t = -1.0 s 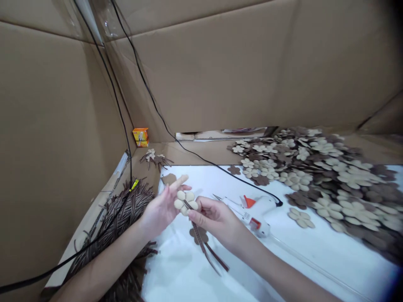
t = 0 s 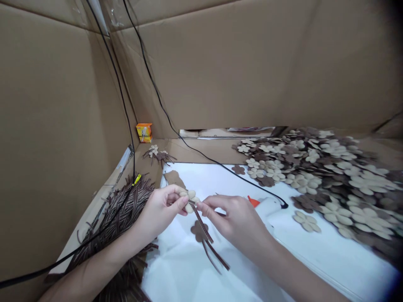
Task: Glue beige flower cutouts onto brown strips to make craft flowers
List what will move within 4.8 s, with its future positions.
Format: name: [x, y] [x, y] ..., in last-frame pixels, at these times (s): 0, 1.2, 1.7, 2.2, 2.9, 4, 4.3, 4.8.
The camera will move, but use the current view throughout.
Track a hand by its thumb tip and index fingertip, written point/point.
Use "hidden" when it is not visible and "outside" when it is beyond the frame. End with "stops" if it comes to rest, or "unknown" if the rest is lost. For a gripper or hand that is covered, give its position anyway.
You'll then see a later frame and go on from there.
beige flower with brown strip tails: [190, 201] [189, 206] [186, 202] [187, 203] [188, 201] [186, 199] [186, 197] [182, 195]
left hand: [193, 197]/[190, 201] [198, 209]/[191, 205] [195, 198]/[190, 201] [195, 199]/[190, 202] [196, 198]/[192, 202] [192, 194]/[188, 198] [191, 194]/[188, 195] [190, 194]/[184, 191]
right hand: [199, 202]/[211, 222] [197, 206]/[200, 214] [194, 206]/[201, 216] [193, 208]/[200, 217] [194, 209]/[204, 218] [194, 205]/[194, 206] [189, 209]/[191, 200] [190, 210]/[190, 202]

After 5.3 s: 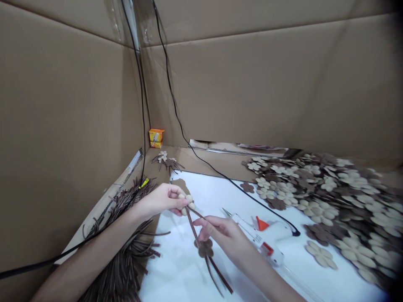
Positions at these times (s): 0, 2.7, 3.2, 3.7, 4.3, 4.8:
beige flower with brown strip tails: [186, 203] [164, 158] stops
white hot glue gun: [264, 237] [264, 237] [261, 240] [352, 192] outside [324, 230]
left hand: [192, 202]/[188, 203] [187, 208]/[197, 214] [197, 273]/[208, 280] [234, 265]/[244, 270] [271, 201]/[272, 199] [217, 248]/[236, 233]
right hand: [199, 219]/[200, 236] [337, 246]/[303, 230] [294, 244]/[263, 226] [324, 199]/[308, 191] [392, 194]/[357, 186] [319, 240]/[313, 237]

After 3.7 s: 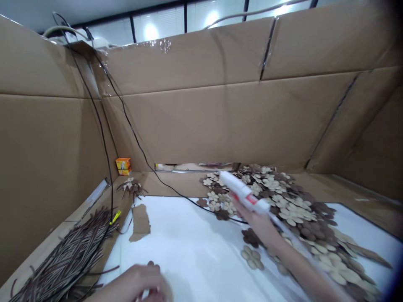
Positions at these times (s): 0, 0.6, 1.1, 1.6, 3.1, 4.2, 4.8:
white hot glue gun: [244, 194] [274, 184] [230, 228] [218, 234] [214, 242] [198, 245] [208, 229]
left hand: [162, 280]/[174, 284] [214, 211]/[216, 209] [163, 269]/[179, 248] [175, 267]/[187, 249] [174, 268]/[186, 249] [175, 270]/[185, 248] [167, 252]/[176, 245]
right hand: [233, 203]/[228, 198] [259, 192]/[250, 189] [229, 238]/[231, 237] [220, 243]/[225, 248] [218, 247]/[223, 252] [222, 230]/[216, 233] [236, 225]/[219, 218]

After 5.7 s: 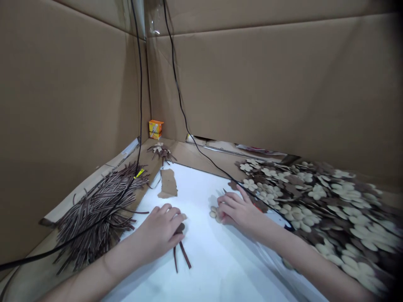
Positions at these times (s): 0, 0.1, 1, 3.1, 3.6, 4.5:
brown flower with strip tails: [179, 229] [179, 229] [179, 229] [179, 229] [180, 228] [208, 234]
beige flower cutout: [215, 213] [217, 215] [213, 217] [206, 216] stops
left hand: [184, 234]/[189, 222] [197, 232]/[203, 221] [207, 235]/[218, 231] [166, 230]/[167, 228] [178, 234]/[175, 230] [173, 193]/[171, 194]
right hand: [222, 212]/[224, 216] [228, 211]/[231, 217] [241, 229]/[234, 199] [270, 262]/[280, 299] [212, 241]/[205, 240] [206, 241]/[208, 245]

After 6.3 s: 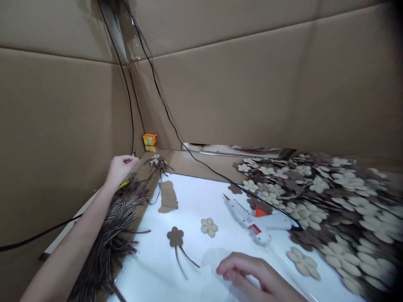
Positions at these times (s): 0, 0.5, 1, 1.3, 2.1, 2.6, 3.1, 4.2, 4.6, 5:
brown strip: hidden hidden [166, 170] [184, 197] [198, 218] [194, 215] [192, 217] [187, 229] [196, 239] [195, 223]
left hand: [137, 159]/[137, 160] [162, 182]/[161, 179] [170, 167]/[168, 173] [193, 186]/[192, 190] [204, 213]/[206, 208] [197, 204]/[199, 204] [188, 202]/[192, 202] [190, 209]/[183, 190] [199, 221]/[187, 191] [192, 210]/[198, 203]
right hand: [224, 269]/[221, 279] [221, 265]/[215, 273] [228, 240]/[216, 239] [193, 211]/[188, 200] [196, 211]/[199, 220] [190, 203]/[196, 212] [190, 202]/[195, 201] [194, 208]/[189, 203] [192, 216]/[195, 226] [197, 205]/[199, 216]

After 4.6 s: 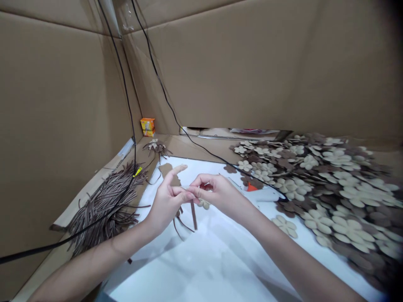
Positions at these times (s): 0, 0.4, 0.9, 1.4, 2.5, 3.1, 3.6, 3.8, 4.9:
brown strip: [192, 206] [192, 194] [197, 184] [197, 188] [192, 196] [196, 192] [198, 193] [197, 193] [202, 197]
left hand: [195, 191]/[184, 168] [189, 182]/[195, 178] [205, 198]/[203, 195] [210, 185]/[207, 190] [200, 184]/[201, 191] [196, 175]/[198, 183] [202, 186]/[201, 190] [202, 183]/[203, 190] [201, 198]/[197, 204]
right hand: [189, 188]/[192, 196] [194, 178]/[195, 188] [199, 172]/[200, 178] [200, 173]/[200, 178] [199, 179]/[200, 186] [200, 181]/[202, 187] [203, 182]/[204, 187] [202, 181]/[203, 187] [207, 195]/[208, 203]

